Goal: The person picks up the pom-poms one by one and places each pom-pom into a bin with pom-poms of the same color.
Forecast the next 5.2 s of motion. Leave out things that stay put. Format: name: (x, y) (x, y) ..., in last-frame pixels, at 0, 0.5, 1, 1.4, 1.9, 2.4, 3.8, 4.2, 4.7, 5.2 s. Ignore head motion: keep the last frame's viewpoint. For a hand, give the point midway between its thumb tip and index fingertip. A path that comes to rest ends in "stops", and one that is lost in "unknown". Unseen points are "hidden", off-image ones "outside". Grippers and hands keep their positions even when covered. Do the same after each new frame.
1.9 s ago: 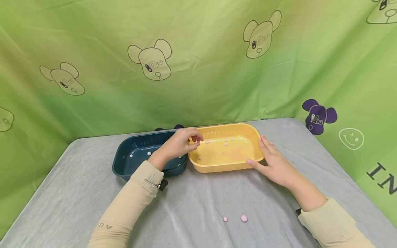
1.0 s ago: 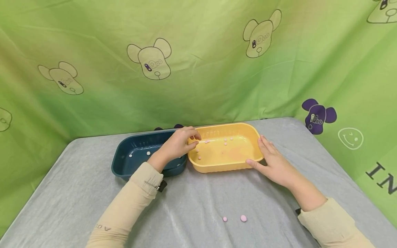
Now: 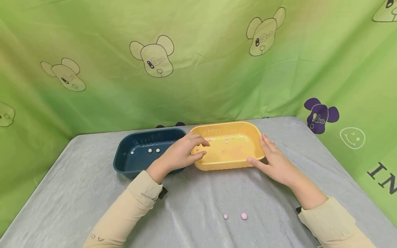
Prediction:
left hand: (218, 150) (228, 161) (240, 174) (249, 188) (256, 202) (260, 213) (255, 220) stops

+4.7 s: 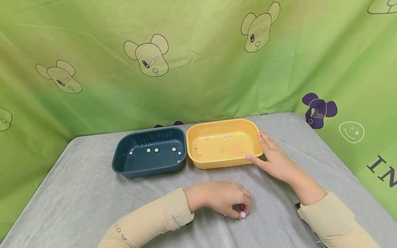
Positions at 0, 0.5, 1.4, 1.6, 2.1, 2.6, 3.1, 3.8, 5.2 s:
large pink pom-pom: (243, 215) (241, 215) (239, 213) (239, 213) (239, 213) (235, 200) (234, 196) (227, 187) (208, 158)
left hand: (253, 217) (252, 217) (249, 215) (249, 215) (249, 214) (246, 202) (245, 197) (238, 188) (219, 159)

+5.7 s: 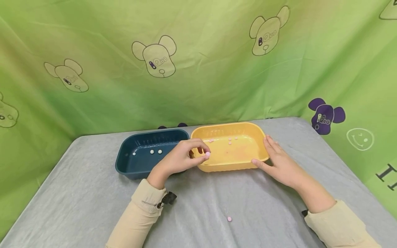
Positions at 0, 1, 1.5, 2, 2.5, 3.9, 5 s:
large pink pom-pom: (208, 154) (204, 144) (204, 144) hidden hidden hidden hidden
left hand: (219, 157) (215, 146) (216, 145) (216, 146) (214, 147) (216, 162) (228, 186)

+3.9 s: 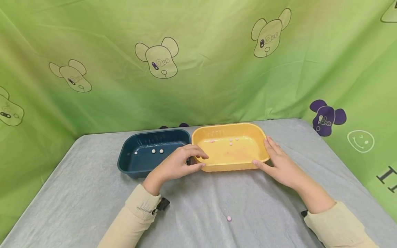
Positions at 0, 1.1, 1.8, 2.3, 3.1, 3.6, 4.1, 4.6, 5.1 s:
left hand: (217, 163) (229, 186) (239, 206) (243, 216) (243, 222) (239, 221) (239, 221) (239, 220) (237, 217)

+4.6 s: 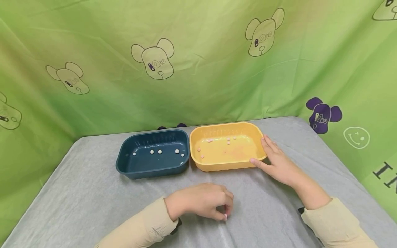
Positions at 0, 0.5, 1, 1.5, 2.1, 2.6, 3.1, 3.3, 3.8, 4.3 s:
small pink pom-pom: (226, 216) (224, 212) (221, 207) (219, 201) (215, 181) (213, 171) (212, 163) (212, 161) (210, 152) (206, 146)
left hand: (236, 218) (235, 215) (232, 209) (229, 202) (226, 183) (224, 173) (223, 165) (222, 163) (220, 154) (217, 148)

